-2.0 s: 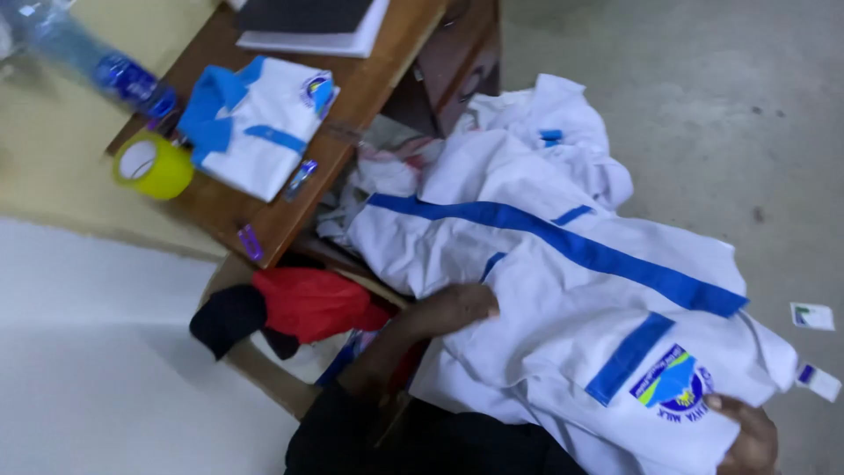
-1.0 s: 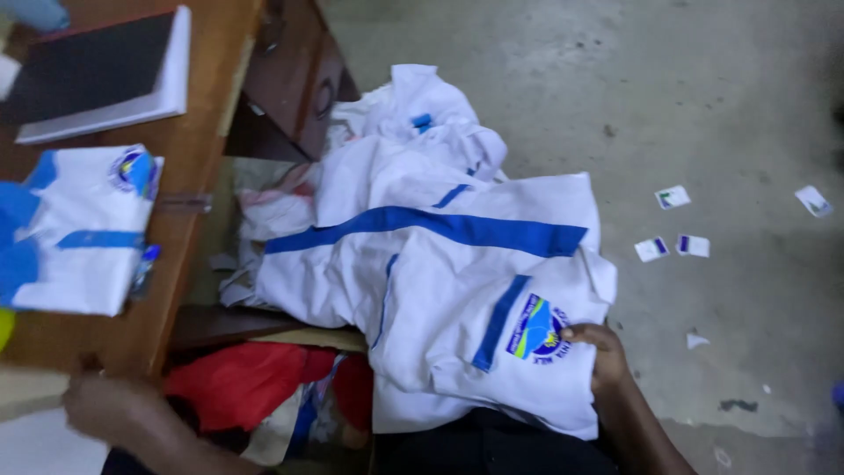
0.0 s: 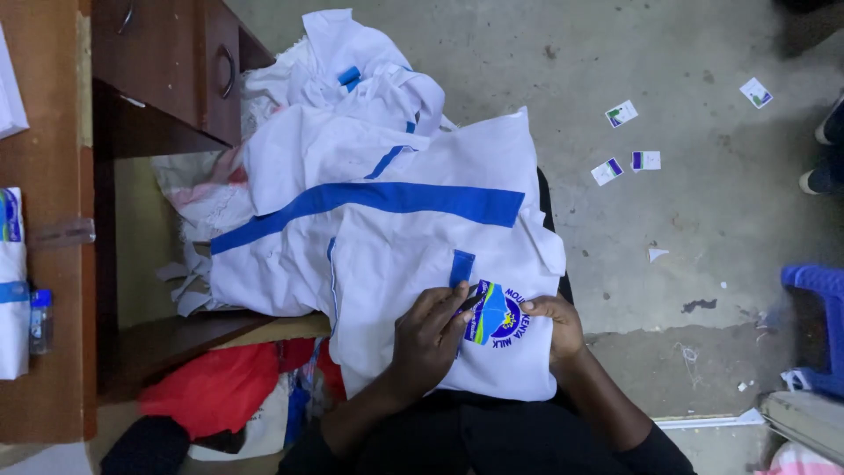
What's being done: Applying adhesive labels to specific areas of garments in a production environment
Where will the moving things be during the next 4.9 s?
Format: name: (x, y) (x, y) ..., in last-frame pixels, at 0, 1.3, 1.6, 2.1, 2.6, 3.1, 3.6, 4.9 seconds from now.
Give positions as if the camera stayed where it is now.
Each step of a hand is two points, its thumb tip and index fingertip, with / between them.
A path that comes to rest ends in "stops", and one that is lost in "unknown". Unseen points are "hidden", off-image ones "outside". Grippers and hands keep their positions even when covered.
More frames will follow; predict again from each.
purple thread snips: (464, 307) (451, 308) (450, 307) (445, 312) (442, 306) (446, 307) (462, 313) (453, 309)
right hand: (528, 315)/(511, 292) (525, 317)/(520, 294) (527, 314)/(523, 289) (536, 310)/(527, 299) (533, 315)/(522, 303) (532, 317)/(524, 305) (513, 287)/(505, 271) (518, 290)/(512, 284)

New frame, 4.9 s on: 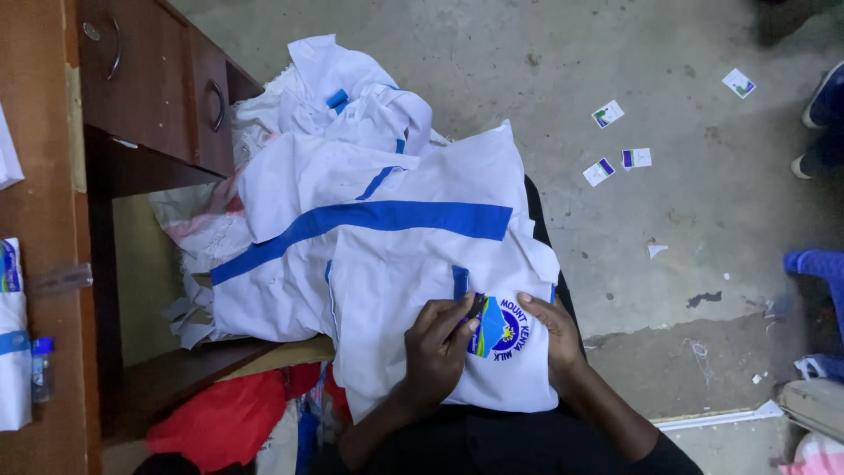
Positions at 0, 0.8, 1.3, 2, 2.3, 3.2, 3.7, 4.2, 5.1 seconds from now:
purple thread snips: (467, 319) (475, 353) (476, 342) (482, 341) (480, 341) (482, 355) (483, 353) (486, 350) (490, 338)
left hand: (473, 324)/(470, 297) (481, 355)/(477, 327) (479, 349)/(477, 324) (487, 350)/(488, 326) (485, 349)/(486, 325) (485, 360)/(491, 332) (484, 361)/(491, 334) (493, 360)/(497, 334) (490, 348)/(498, 325)
right hand: (526, 301)/(519, 295) (517, 317)/(507, 292) (512, 309)/(506, 286) (511, 314)/(505, 288) (511, 314)/(504, 287) (514, 312)/(505, 285) (515, 311)/(506, 288) (519, 311)/(512, 286) (519, 320)/(512, 296)

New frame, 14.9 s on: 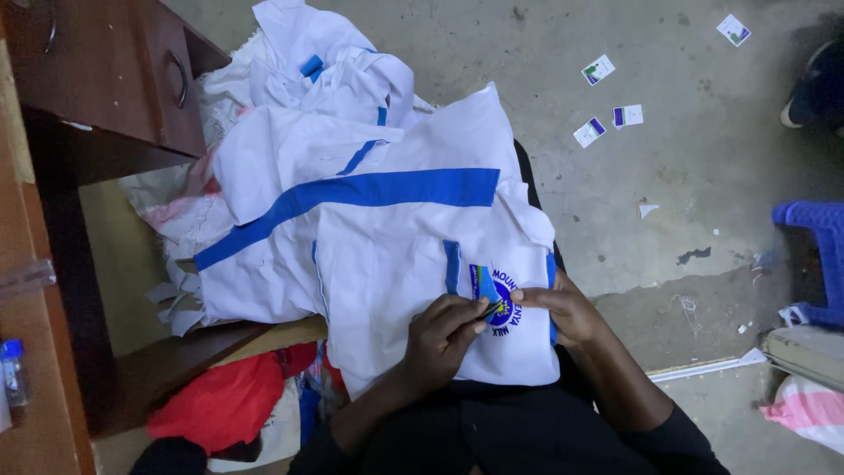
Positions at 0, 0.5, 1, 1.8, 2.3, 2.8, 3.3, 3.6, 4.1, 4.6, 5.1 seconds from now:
purple thread snips: (480, 317) (470, 331) (483, 327) (480, 327) (481, 324) (479, 321) (483, 320) (478, 326) stops
right hand: (520, 300)/(507, 264) (518, 295)/(507, 262) (511, 303)/(505, 262) (516, 301)/(505, 268) (514, 299)/(504, 263) (509, 297)/(505, 281) (512, 298)/(506, 274) (511, 298)/(506, 275) (513, 300)/(504, 262) stops

